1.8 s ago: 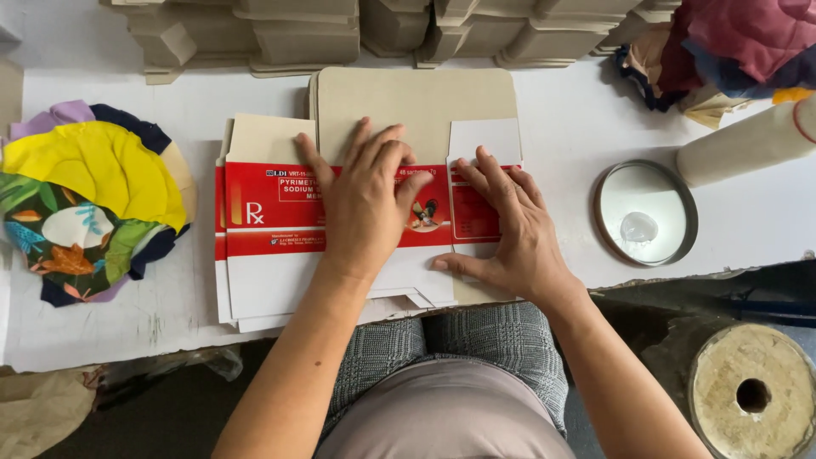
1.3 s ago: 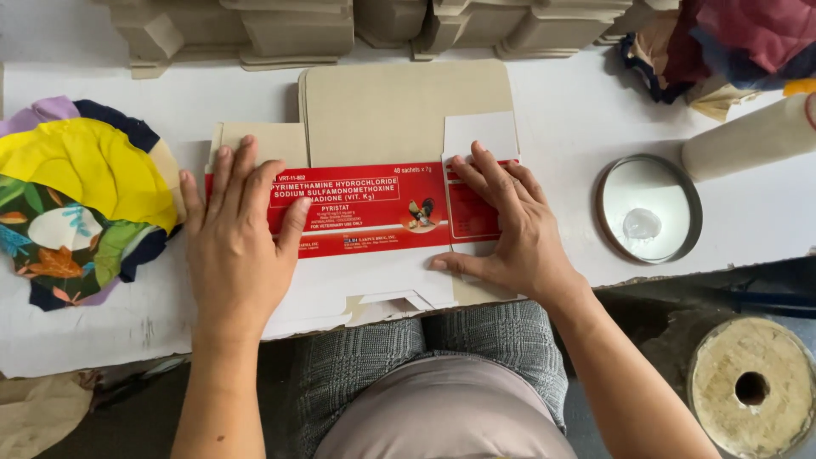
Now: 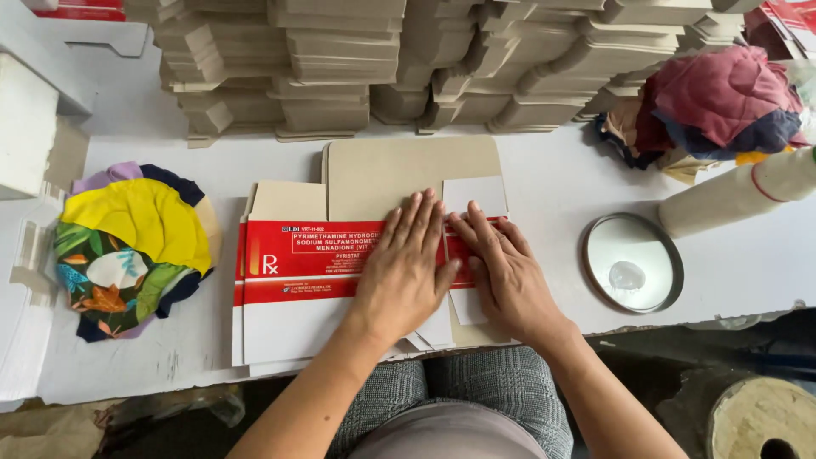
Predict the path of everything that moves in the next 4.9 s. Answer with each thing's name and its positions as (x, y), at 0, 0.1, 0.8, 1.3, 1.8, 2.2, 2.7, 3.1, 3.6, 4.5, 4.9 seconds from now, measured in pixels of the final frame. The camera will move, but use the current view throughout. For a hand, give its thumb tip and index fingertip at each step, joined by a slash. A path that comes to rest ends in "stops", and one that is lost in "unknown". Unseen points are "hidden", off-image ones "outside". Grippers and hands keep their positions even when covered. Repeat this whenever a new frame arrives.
single red and white flat carton: hidden hidden hidden (423, 127) (403, 244) (400, 249) stops
left hand: (463, 260)/(441, 203) (474, 287)/(446, 226) (457, 303)/(438, 215) (454, 289)/(429, 202) (315, 199)/(302, 156) (350, 237)/(339, 215) (362, 248)/(344, 210) (452, 276)/(439, 212) (459, 278)/(415, 209) (429, 252)/(418, 207) (431, 248)/(421, 210)
right hand: (474, 259)/(464, 210) (477, 258)/(466, 208) (508, 149)/(539, 64) (535, 202)/(516, 184) (448, 277)/(464, 205) (439, 307)/(472, 209) (439, 317)/(472, 209) (442, 310)/(476, 208) (603, 313)/(615, 281) (462, 220)/(442, 148) (474, 248)/(462, 205)

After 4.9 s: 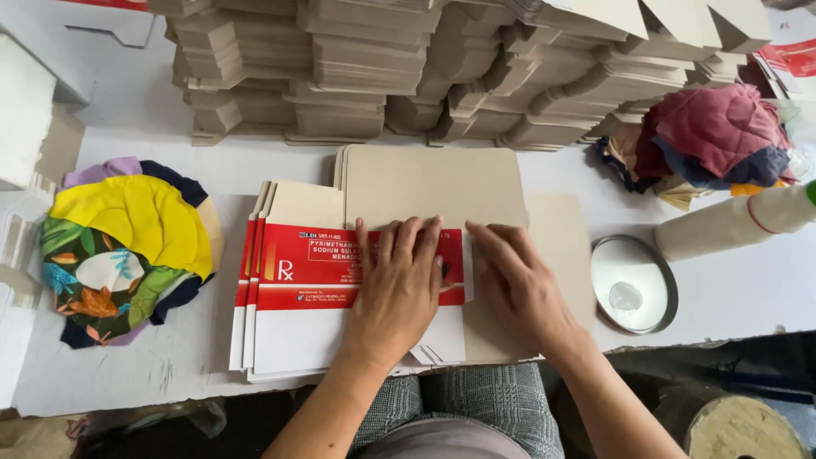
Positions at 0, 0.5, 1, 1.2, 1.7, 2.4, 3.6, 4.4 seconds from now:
right hand: (487, 260)/(478, 216) (467, 274)/(466, 228) (469, 340)/(470, 290) (470, 346)/(472, 296) (558, 300)/(576, 263) (466, 305)/(472, 252) (539, 299)/(568, 254) (462, 296)/(495, 222)

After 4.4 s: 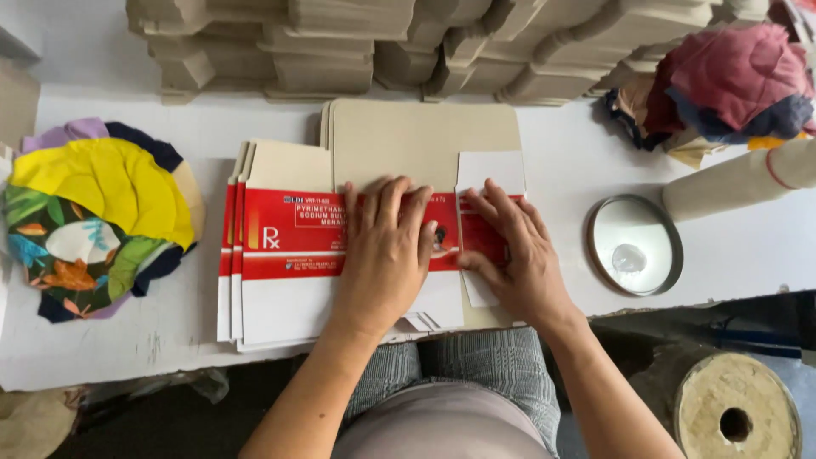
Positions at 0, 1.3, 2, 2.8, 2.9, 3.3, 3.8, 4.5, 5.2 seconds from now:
multicolored round cloth pad: (102, 217) (82, 234) (369, 250) (65, 174) stops
single red and white flat carton: (388, 223) (394, 220) (394, 220) (381, 227) (382, 227) (349, 316) (496, 223) (459, 224) (463, 238)
stack of red and white flat cartons: (229, 247) (229, 247) (229, 247) (373, 228) (375, 229) (349, 317) (478, 192) (456, 200) (460, 209)
left hand: (435, 226)/(422, 189) (134, 196)/(98, 165) (450, 239)/(448, 206) (261, 211)/(221, 145) (269, 221)/(218, 160) (234, 401)/(218, 367) (256, 360)/(216, 277) (273, 324)/(232, 239) (234, 317)/(237, 235)
right hand: (456, 264)/(492, 183) (486, 240)/(489, 185) (486, 240)/(488, 185) (487, 234)/(534, 172) (487, 233)/(545, 166) (449, 268)/(473, 181) (522, 236)/(524, 215) (523, 245)/(532, 251) (545, 244)/(536, 243)

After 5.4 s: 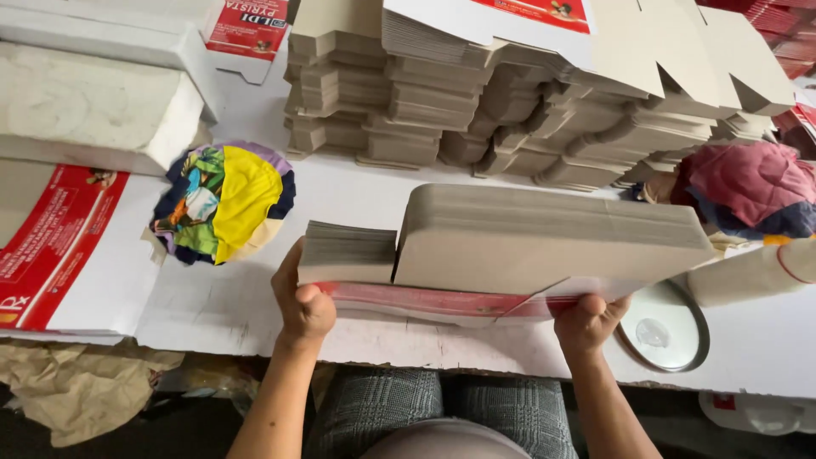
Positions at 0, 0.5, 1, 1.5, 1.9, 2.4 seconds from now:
single red and white flat carton: (497, 277) (489, 292) (412, 262) (412, 261) (414, 265) (422, 270)
stack of red and white flat cartons: (497, 255) (489, 264) (412, 265) (412, 264) (414, 268) (417, 275)
left hand: (305, 294)/(329, 250) (319, 308)/(317, 267) (339, 252)/(304, 255) (376, 251)/(365, 234) (387, 267)/(369, 239) (390, 274)/(369, 247)
right hand: (598, 314)/(592, 273) (570, 291)/(566, 295) (489, 254)/(559, 204) (472, 274)/(497, 209) (455, 315)/(499, 210) (513, 260)/(542, 201)

